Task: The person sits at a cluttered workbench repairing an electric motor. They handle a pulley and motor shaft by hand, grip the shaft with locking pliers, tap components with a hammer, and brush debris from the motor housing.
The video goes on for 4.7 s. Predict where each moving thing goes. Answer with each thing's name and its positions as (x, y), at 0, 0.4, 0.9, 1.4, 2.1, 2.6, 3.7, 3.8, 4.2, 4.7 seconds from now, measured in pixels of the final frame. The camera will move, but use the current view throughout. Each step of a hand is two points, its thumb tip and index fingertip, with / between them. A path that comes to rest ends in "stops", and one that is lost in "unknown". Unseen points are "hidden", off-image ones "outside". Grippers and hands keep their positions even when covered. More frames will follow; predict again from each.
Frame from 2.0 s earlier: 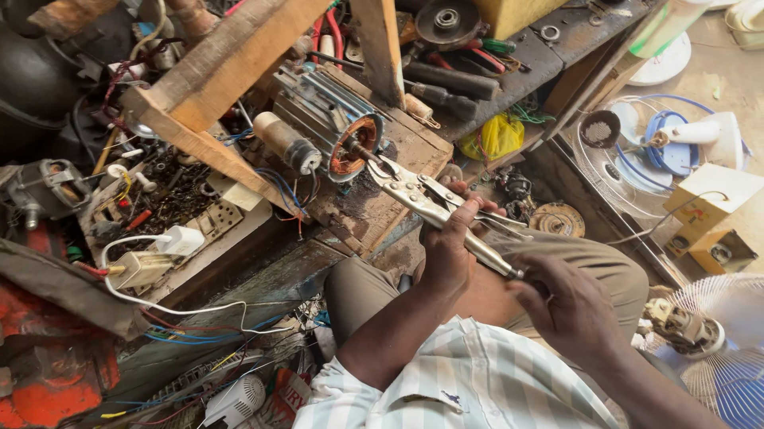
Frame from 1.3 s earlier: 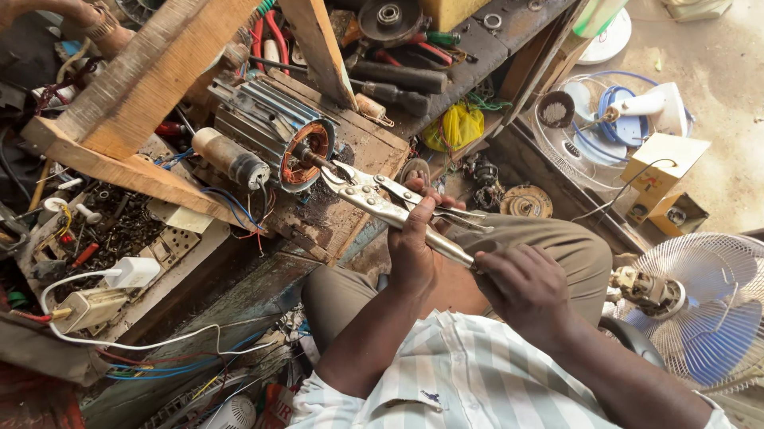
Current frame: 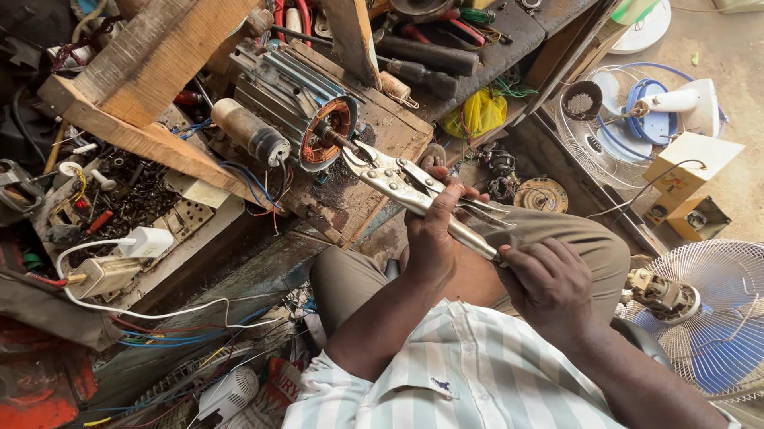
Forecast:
left hand: (454, 189)/(445, 170) (453, 191)/(446, 172) (454, 190)/(445, 172) (453, 189)/(445, 173) (457, 190)/(446, 175) (457, 191)/(446, 175) (451, 190)/(446, 176) (451, 190)/(445, 175) (451, 187)/(444, 178) (385, 190)/(430, 159)
right hand: (499, 265)/(507, 250) (495, 269)/(503, 256) (493, 267)/(503, 249) (473, 252)/(484, 192) (467, 249)/(481, 189) (492, 270)/(502, 256) (472, 243)/(486, 184) (471, 238)/(488, 174) (473, 236)/(477, 180) (464, 241)/(467, 213)

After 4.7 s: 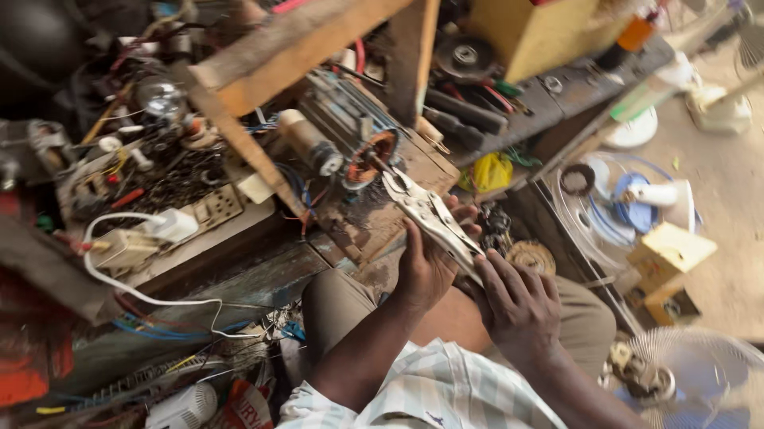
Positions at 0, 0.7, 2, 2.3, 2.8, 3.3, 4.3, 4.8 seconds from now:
silver locking pliers: (431, 216) (435, 222) (454, 210) (445, 218) (439, 216) (436, 220) (426, 218) (425, 221)
left hand: (406, 222)/(452, 203) (425, 243)/(451, 202) (451, 223)/(465, 200) (442, 235)/(458, 211) (456, 221)/(455, 226) (443, 226)/(446, 237) (445, 225)/(457, 218) (454, 225)/(457, 224)
right hand: (473, 282)/(481, 256) (497, 269)/(473, 253) (541, 255)/(516, 250) (528, 269)/(502, 268) (483, 292)/(487, 262) (491, 298)/(489, 261) (479, 301)/(490, 264) (478, 310)/(499, 273)

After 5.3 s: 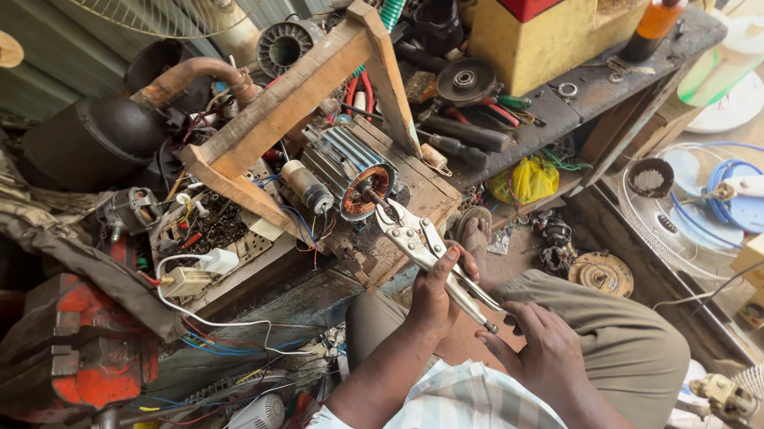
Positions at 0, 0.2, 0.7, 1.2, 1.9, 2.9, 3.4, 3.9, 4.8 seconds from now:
silver locking pliers: (425, 250) (427, 246) (430, 244) (433, 242) (440, 239) (441, 234) (458, 247) (519, 205) hidden
left hand: (452, 250)/(459, 254) (453, 249)/(459, 252) (454, 248)/(461, 249) (456, 249)/(463, 251) (458, 247)/(471, 255) (465, 245)/(474, 253) (483, 277)/(484, 249) (540, 203)/(544, 206) outside
right hand: (481, 337)/(505, 309) (482, 336)/(506, 306) (479, 332)/(499, 299) (552, 272)/(520, 271) (502, 270)/(474, 286) (485, 322)/(509, 311) (496, 332)/(513, 312) (560, 306)/(550, 278) (539, 274)/(520, 266)

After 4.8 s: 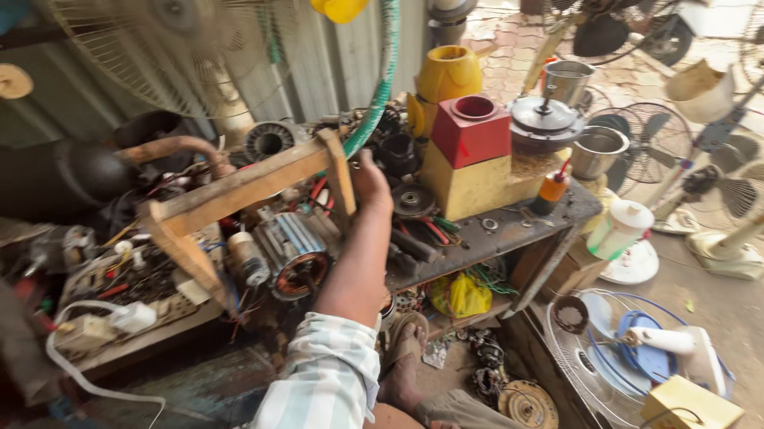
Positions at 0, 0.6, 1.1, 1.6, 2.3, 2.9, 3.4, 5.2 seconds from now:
left hand: (357, 117)/(334, 136) (397, 254)/(402, 226) (236, 186)/(210, 141) (230, 195)/(215, 155) (201, 187)/(197, 161) (213, 176)/(203, 160) (214, 172)/(195, 154) unknown
right hand: (429, 396)/(416, 384) (398, 412)/(392, 402) (372, 392)/(380, 372) (302, 259)/(312, 236) (310, 271)/(317, 263) (298, 266)/(311, 251) (260, 305)/(262, 293) (334, 266)/(334, 263)

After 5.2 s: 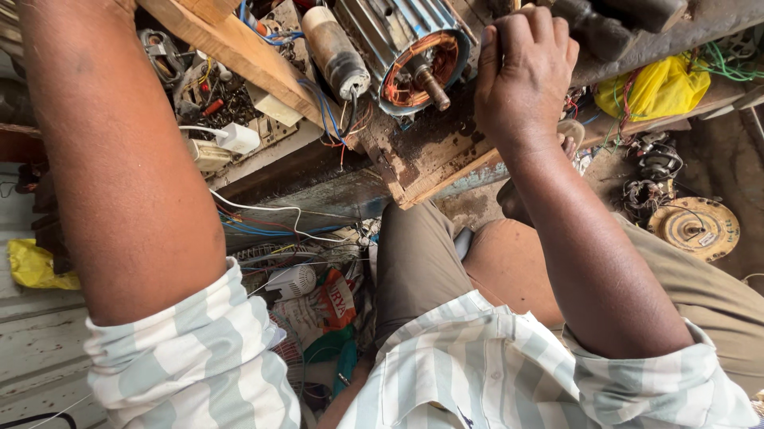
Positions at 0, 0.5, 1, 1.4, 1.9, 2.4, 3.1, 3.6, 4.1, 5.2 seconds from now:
right hand: (492, 23)/(492, 17) (481, 17)/(486, 9) (487, 18)/(494, 14) (487, 17)/(493, 14) (482, 25)/(489, 22) (483, 23)/(491, 21) (484, 27)/(490, 21) outside outside outside

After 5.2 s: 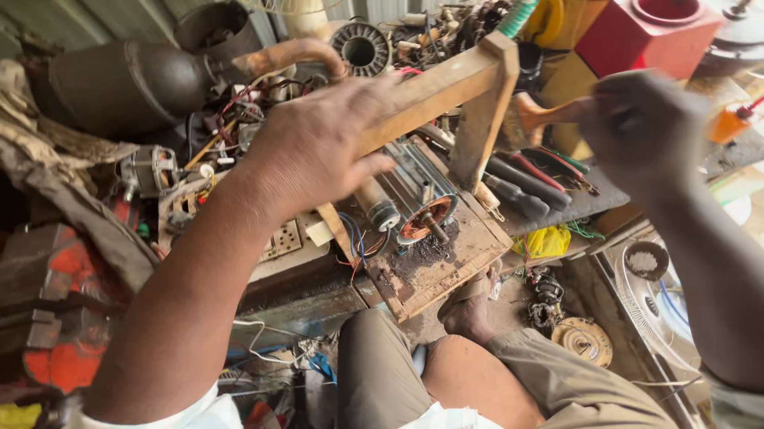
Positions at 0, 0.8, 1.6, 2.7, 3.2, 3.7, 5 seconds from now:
paintbrush with orange-red handle: (571, 113) (435, 208) (384, 187) (425, 220) (380, 192) (425, 221) (550, 269)
left hand: (396, 166)/(395, 72) (387, 154)/(368, 85) (383, 117)/(368, 80) (387, 114)/(368, 80) (387, 114)/(365, 83) (387, 114)/(366, 84) (380, 112)/(362, 83)
right hand: (593, 112)/(605, 108) (410, 215)/(411, 192) (378, 199)/(372, 172) (407, 229)/(405, 193) (370, 205)/(355, 184) (413, 227)/(401, 199) (524, 266)/(535, 237)

